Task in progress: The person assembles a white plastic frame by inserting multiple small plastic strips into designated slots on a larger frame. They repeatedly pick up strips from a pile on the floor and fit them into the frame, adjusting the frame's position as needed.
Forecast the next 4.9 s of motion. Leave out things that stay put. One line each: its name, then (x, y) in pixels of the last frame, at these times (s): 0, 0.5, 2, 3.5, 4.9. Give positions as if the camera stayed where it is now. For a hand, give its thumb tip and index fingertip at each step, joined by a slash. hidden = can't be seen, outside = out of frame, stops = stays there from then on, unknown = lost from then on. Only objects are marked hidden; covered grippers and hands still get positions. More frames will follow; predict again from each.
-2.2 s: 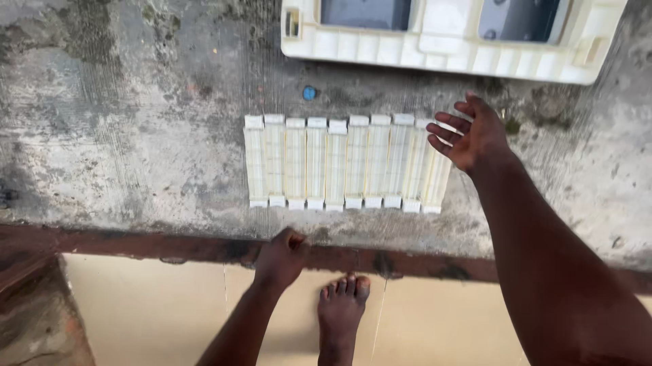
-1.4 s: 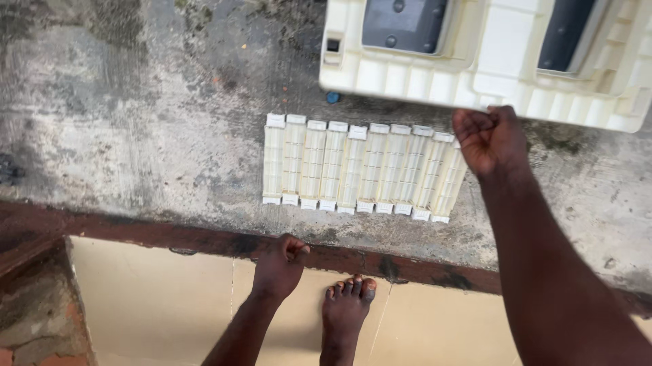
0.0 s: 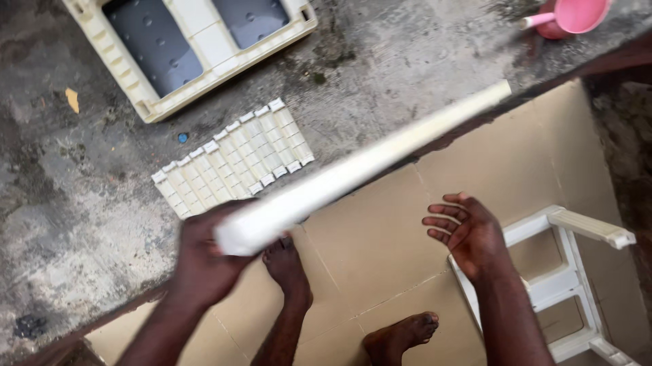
white plastic frame panel with two openings: (362, 168) (376, 193) outside (624, 358) outside
left hand: (269, 242)/(263, 212) (151, 230)/(177, 195) (627, 294)/(611, 259) (597, 253)/(584, 232) (581, 234)/(607, 219)
right hand: (463, 198)/(445, 198) (581, 271)/(577, 256) outside outside (614, 259)/(646, 238)

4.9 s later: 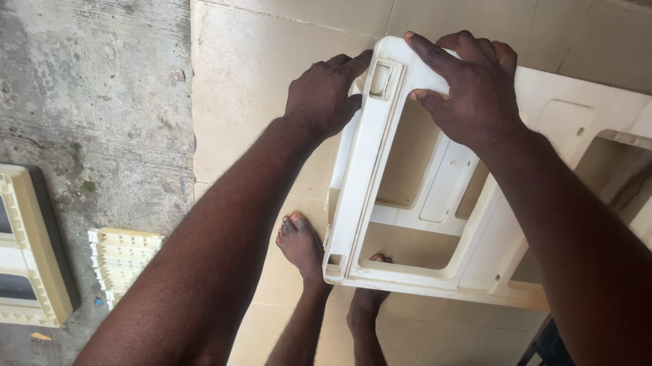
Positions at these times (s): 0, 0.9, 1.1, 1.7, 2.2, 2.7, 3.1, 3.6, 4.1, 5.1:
white plastic frame panel with two openings: (520, 193) (528, 198) (514, 204) (515, 191) (530, 189) (511, 195) (508, 195) (508, 195) (535, 188) (558, 209)
left hand: (359, 101)/(369, 49) (303, 237)/(336, 193) (321, 247)/(337, 214) (323, 245)/(335, 213) (324, 244)/(334, 213) (327, 247)/(335, 214) (324, 247)/(337, 213) (324, 245)/(339, 212) (326, 244)/(339, 211) (537, 291)/(563, 283)
right hand: (412, 98)/(412, 36) (360, 248)/(377, 195) (346, 292)/(351, 223) (355, 265)/(352, 208) (352, 266)/(352, 212) (353, 265)/(351, 212) (354, 265)/(353, 213) (355, 263)/(353, 212) (351, 260)/(353, 210) (590, 334)/(590, 332)

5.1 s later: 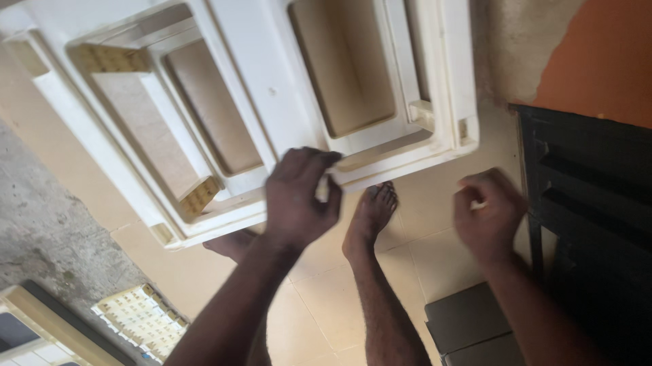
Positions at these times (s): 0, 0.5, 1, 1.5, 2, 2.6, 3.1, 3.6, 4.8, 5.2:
white plastic frame panel with two openings: (272, 91) (265, 93) (275, 94) (270, 97) (269, 98) (269, 102) (264, 105) (266, 115) (274, 91) (273, 87)
left hand: (327, 178)/(336, 157) (467, 158)/(460, 95) (469, 162)/(460, 97) (471, 161)/(462, 96) (468, 158)/(457, 95) (465, 163)/(455, 101) (460, 160)/(449, 104) (457, 175)/(449, 116) outside outside
right hand: (469, 184)/(464, 183) (450, 140)/(445, 112) (451, 137)/(441, 107) (449, 137)/(440, 106) (450, 139)/(439, 111) (470, 115)/(444, 120) (458, 110)/(443, 113) (456, 119)/(441, 125) outside outside

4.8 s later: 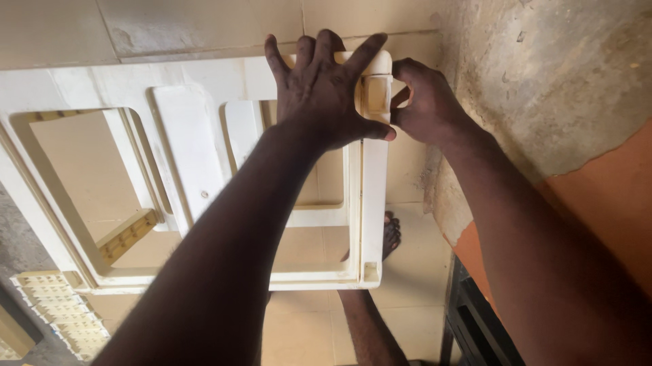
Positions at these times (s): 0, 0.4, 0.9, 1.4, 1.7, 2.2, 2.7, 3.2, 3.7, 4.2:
white plastic frame panel with two openings: (205, 191) (206, 188) (205, 189) (207, 192) (209, 187) (209, 188) (234, 167) (269, 162) (184, 188) (135, 177)
left hand: (385, 142)/(380, 33) (386, 141)/(378, 36) (385, 141)/(373, 37) (396, 141)/(402, 35) (404, 144)/(404, 54) (403, 149)/(406, 52) (148, 227)/(90, 193) (35, 262)/(98, 253) (63, 240)/(99, 252) (83, 240)/(101, 252)
right hand: (382, 112)/(378, 73) (392, 47)/(384, 51) (383, 42)/(376, 45) (402, 236)/(391, 235) (403, 242)/(384, 238) (396, 241)/(381, 232) (405, 242)/(399, 245) (446, 225)/(445, 222) (48, 92)/(14, 65) outside/(22, 53)

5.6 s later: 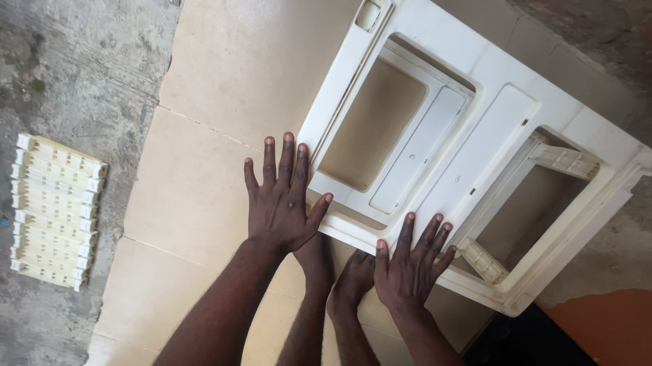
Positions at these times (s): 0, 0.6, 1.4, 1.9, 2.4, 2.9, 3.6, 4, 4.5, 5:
white plastic frame panel with two openings: (464, 178) (466, 176) (456, 177) (447, 175) (426, 167) (412, 167) (446, 176) stops
left hand: (327, 191)/(299, 142) (332, 187)/(301, 139) (392, 110)/(380, 16) (453, 107)/(432, 24) (580, 229)/(628, 176) (581, 227)/(629, 175) (387, 316)/(399, 293) (256, 327)/(260, 309) (186, 314)/(190, 302) (112, 277)/(104, 271)
right hand: (381, 242)/(414, 213) (379, 242)/(413, 214) (495, 279)/(523, 276) (511, 322)/(478, 304) (467, 292)/(449, 288) (442, 289)/(438, 295) (508, 286)/(490, 268) (438, 288)/(413, 278) (292, 218)/(287, 226) (178, 197)/(186, 202)

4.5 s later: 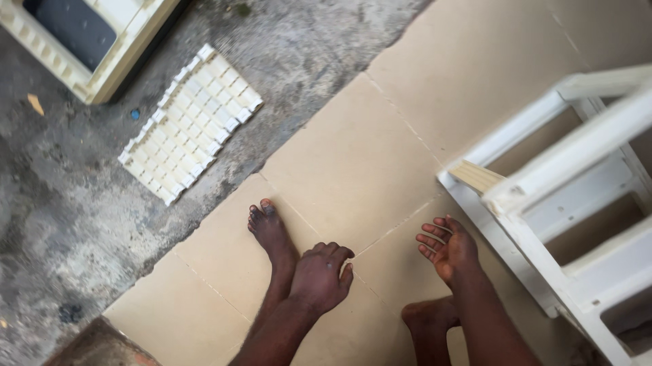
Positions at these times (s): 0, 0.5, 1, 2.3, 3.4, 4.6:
cream ribbed plastic strip: (230, 78) (230, 78) (230, 78) (309, 166) (442, 241) outside
left hand: (350, 266)/(350, 257) (249, 204)/(246, 197) (264, 203)/(262, 202) (301, 230)/(274, 216) (382, 280)/(376, 226) (600, 196)/(615, 129)
right hand: (449, 217)/(438, 222) (343, 157)/(342, 164) (270, 96)/(275, 100) (350, 162)/(353, 159) (483, 249)/(478, 189) outside

